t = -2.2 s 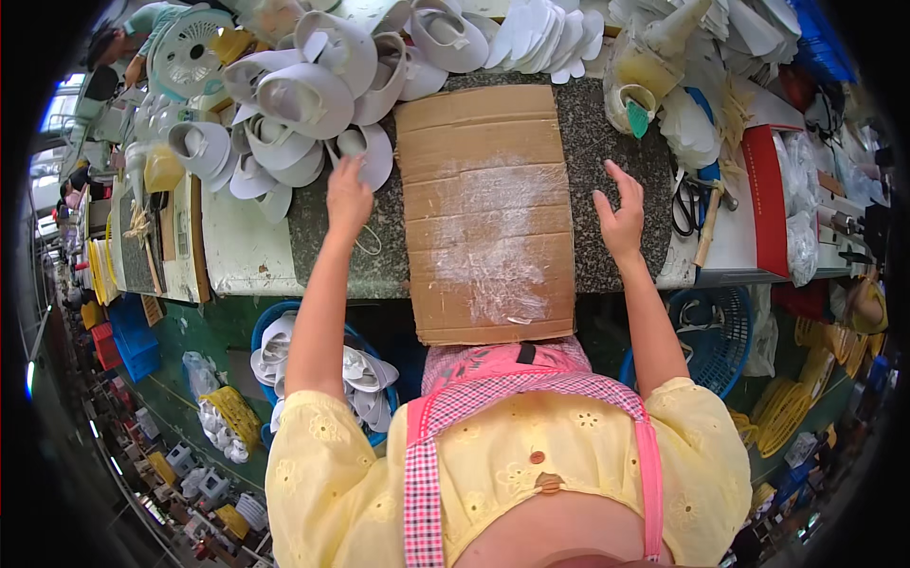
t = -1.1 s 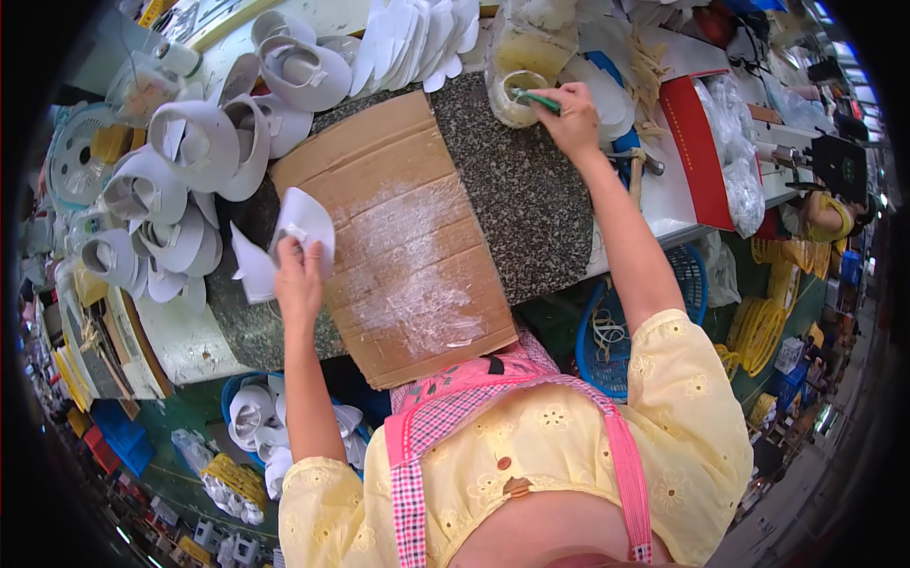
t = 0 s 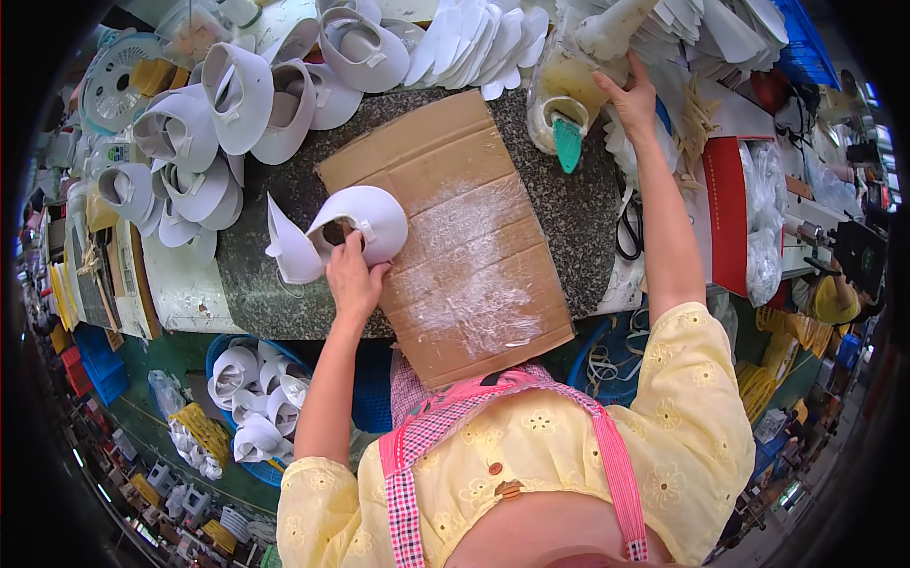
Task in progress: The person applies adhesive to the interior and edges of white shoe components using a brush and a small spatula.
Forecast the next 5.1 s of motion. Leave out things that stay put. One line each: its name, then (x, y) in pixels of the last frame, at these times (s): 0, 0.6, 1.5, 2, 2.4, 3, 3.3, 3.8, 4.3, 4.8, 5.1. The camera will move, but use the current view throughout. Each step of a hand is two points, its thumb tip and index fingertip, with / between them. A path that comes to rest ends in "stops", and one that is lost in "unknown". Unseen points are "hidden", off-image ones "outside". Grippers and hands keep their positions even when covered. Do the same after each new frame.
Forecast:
white shoe upper: (361, 224) (409, 214) (396, 202) (416, 211) (415, 209) (408, 193) (427, 203) (397, 188) (383, 190) (434, 215) (449, 226)
white shoe upper: (291, 246) (300, 217) stops
green glue brush: (566, 142) (566, 142) (627, 148) (427, 143) (441, 155) (472, 182) (410, 138) (465, 215) (596, 110) (590, 166) (490, 177)
left hand: (382, 265)/(363, 238) (400, 249)/(409, 218) (418, 231)/(402, 218) (435, 238)/(426, 212) (438, 240)/(428, 206) (340, 179)/(423, 185) (366, 177)/(436, 198) (320, 176)/(401, 170) (377, 174)/(410, 197) (415, 180)/(436, 182) (339, 186)/(447, 187)
right hand: (594, 75)/(621, 51) (606, 79)/(633, 53) (643, 153)/(641, 148) (439, 134)/(431, 132) (444, 146)/(440, 145) (484, 164)/(479, 160) (424, 124)/(422, 123) (476, 182)/(474, 181) (602, 111)/(608, 116) (621, 153)/(607, 162) (527, 154)/(522, 153)

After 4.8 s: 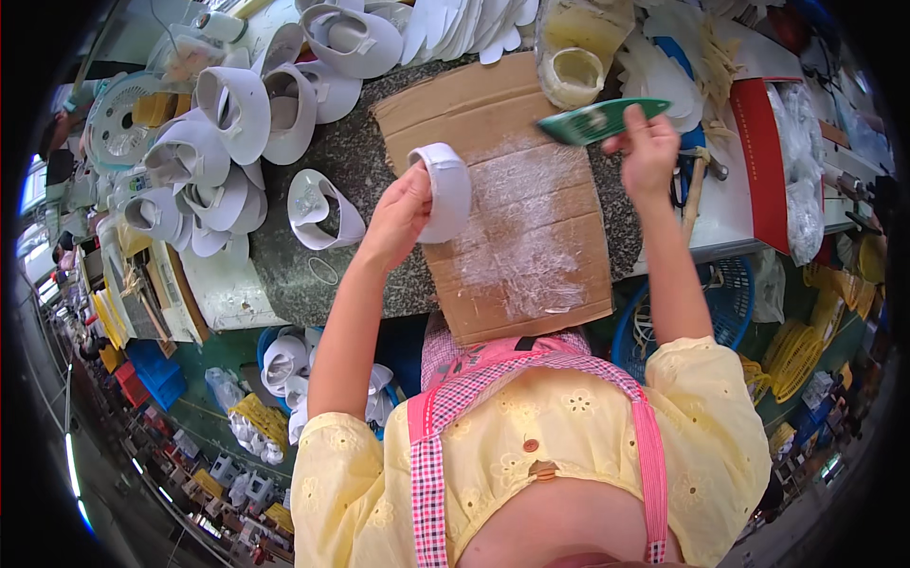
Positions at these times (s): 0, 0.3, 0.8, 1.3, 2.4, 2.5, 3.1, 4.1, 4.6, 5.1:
white shoe upper: (442, 192) (456, 202) (442, 210) (418, 190) (417, 187) (415, 188) (410, 201) (411, 200) (422, 204) (413, 211)
green glue brush: (601, 121) (491, 146) (490, 126) (512, 184) (476, 180) (477, 209) (592, 75) (494, 167) (506, 184) (447, 207)
left hand: (412, 162)/(443, 158) (336, 182)/(451, 162) (302, 199)/(427, 159) (296, 176)/(397, 141) (330, 166)/(417, 150) (328, 167)/(415, 149) (415, 200)/(399, 182) (370, 216)/(355, 207) (403, 211)/(420, 185) (402, 244)/(397, 231)
right hand: (631, 102)/(619, 114) (523, 118)/(518, 117) (514, 116)/(507, 118) (525, 168)/(521, 167) (485, 184)/(480, 181) (485, 186)/(480, 186) (613, 72)/(616, 67) (506, 165)/(504, 162) (525, 176)/(523, 175) (458, 204)/(458, 199)

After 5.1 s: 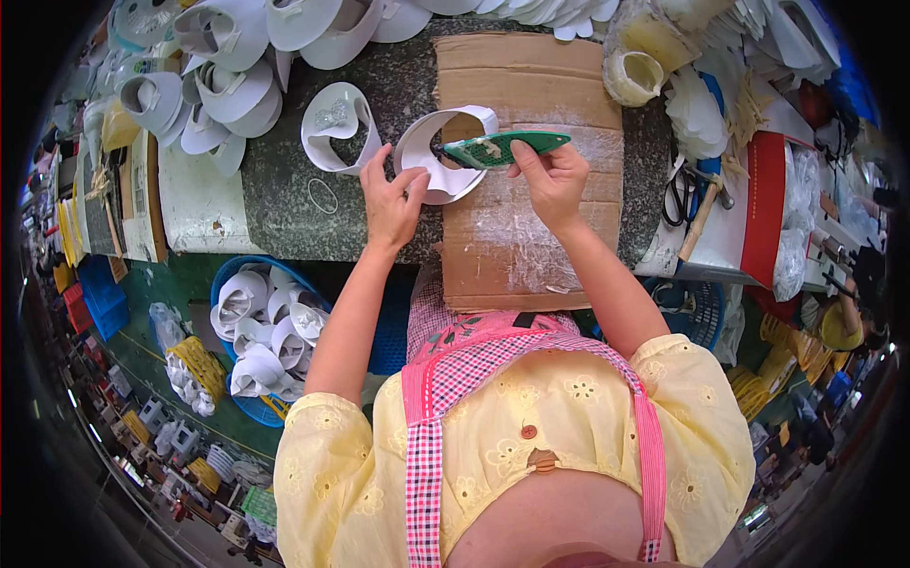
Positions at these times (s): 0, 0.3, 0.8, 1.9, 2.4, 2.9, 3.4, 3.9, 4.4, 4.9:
white shoe upper: (444, 153) (441, 157) (478, 159) (504, 150) (465, 175) (461, 177) (472, 159) (224, 105) (180, 201) (183, 197)
green glue brush: (503, 148) (504, 154) (509, 157) (528, 179) (495, 213) (468, 185) (502, 137) (612, 136) (494, 135) (519, 129)
left hand: (422, 184)/(421, 170) (421, 177)/(396, 146) (458, 174)/(438, 135) (486, 156)/(467, 124) (447, 213)/(433, 197) (444, 213)/(433, 197) (452, 183)/(454, 167) (206, 157)/(193, 151) (210, 227)/(199, 218) (357, 168)/(342, 131)
right hand: (517, 147)/(516, 143) (518, 151)/(518, 147) (521, 165)/(515, 152) (535, 180)/(531, 168) (508, 212)/(505, 204) (471, 189)/(466, 180) (509, 147)/(502, 134) (639, 134)/(637, 133) (518, 126)/(515, 125) (546, 121)/(550, 105)

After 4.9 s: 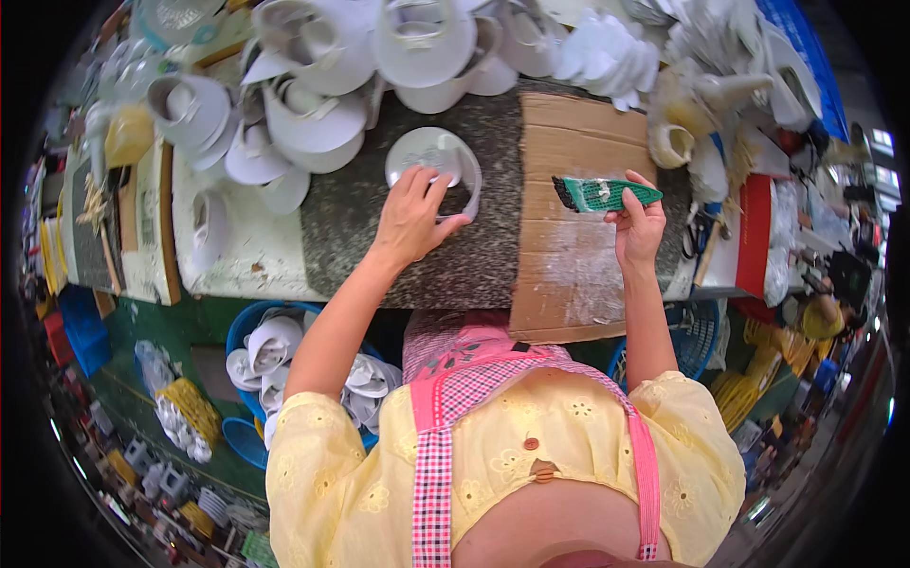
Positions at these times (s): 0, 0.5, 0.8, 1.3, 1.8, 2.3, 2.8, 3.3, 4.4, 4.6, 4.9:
white shoe upper: (434, 173) (557, 156) (512, 166) (526, 171) (531, 176) (530, 164) (551, 180) (547, 172) (584, 218) (584, 226) (577, 217)
green glue brush: (606, 195) (703, 160) (713, 158) (591, 175) (582, 165) (686, 140) (609, 189) (603, 217) (638, 180) (651, 169) (637, 162)
left hand: (458, 218)/(449, 180) (510, 163)/(516, 165) (458, 152)/(449, 134) (529, 199)/(523, 178) (525, 212)/(523, 195) (533, 207)/(535, 180) (536, 135)/(557, 168) (505, 127)/(549, 147) (574, 170)/(577, 197) (552, 171)/(576, 199) (518, 146)/(575, 173)
right hand: (630, 190)/(629, 176) (710, 161)/(715, 154) (706, 158)/(710, 151) (605, 170)/(602, 163) (591, 165)/(589, 161) (694, 140)/(697, 138) (629, 184)/(629, 181) (621, 197)/(621, 192) (651, 182)/(652, 176) (656, 178)/(659, 173) (640, 176)/(643, 169)

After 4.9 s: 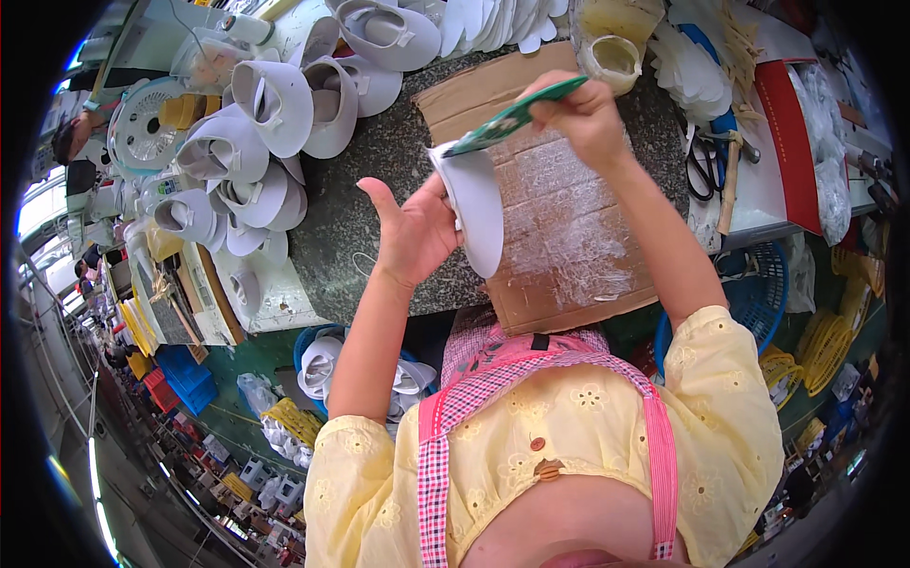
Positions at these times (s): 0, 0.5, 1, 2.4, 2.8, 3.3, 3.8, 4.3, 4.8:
white shoe upper: (472, 207) (448, 186) (431, 171) (458, 164) (468, 171) (457, 143) (473, 155) (473, 151) (518, 171)
green glue brush: (512, 118) (545, 133) (660, 79) (517, 209) (642, 66) (677, 101) (529, 201) (492, 219) (553, 166)
left hand: (345, 181)/(464, 157) (371, 157)/(431, 140) (452, 175)/(454, 180) (371, 123)/(436, 115) (459, 189)/(447, 172) (430, 194)/(427, 177) (441, 181)/(435, 165) (451, 169)/(440, 179) (497, 197)/(480, 174)
right hand: (528, 131)/(520, 123) (560, 129)/(558, 125) (683, 74)/(682, 71) (531, 192)/(527, 186) (643, 72)/(644, 65) (689, 99)/(689, 95) (542, 172)/(522, 158) (493, 200)/(486, 197) (556, 171)/(548, 158)

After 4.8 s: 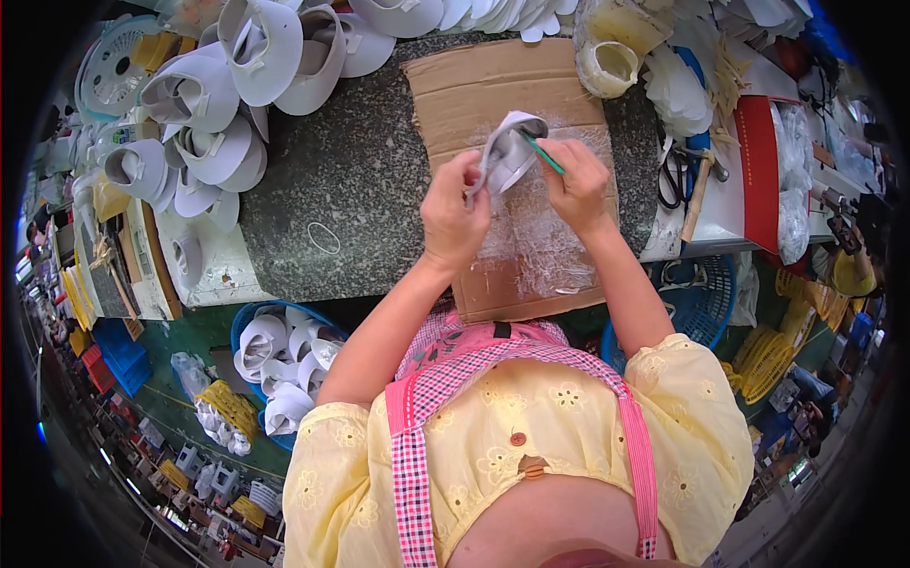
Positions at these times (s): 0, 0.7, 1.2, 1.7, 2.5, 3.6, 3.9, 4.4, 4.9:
white shoe upper: (506, 153) (479, 164) (455, 165) (455, 164) (542, 134) (574, 170) (335, 91) (188, 258) (199, 252)
green glue brush: (542, 153) (512, 173) (465, 181) (463, 187) (562, 138) (572, 211) (636, 189) (502, 180) (473, 196)
left hand: (479, 176)/(468, 150) (451, 185)/(438, 178) (426, 193)/(419, 184) (426, 193)/(421, 180) (581, 68)/(567, 68) (555, 150)/(561, 140) (287, 166)/(277, 139) (206, 273)/(194, 264) (176, 271)/(184, 282)
right hand: (542, 160)/(539, 145) (520, 193)/(514, 183) (480, 176)/(476, 168) (476, 186)/(471, 180) (574, 129)/(568, 120) (585, 210)/(580, 201) (654, 189)/(652, 183) (524, 167)/(522, 160) (486, 185)/(485, 181)

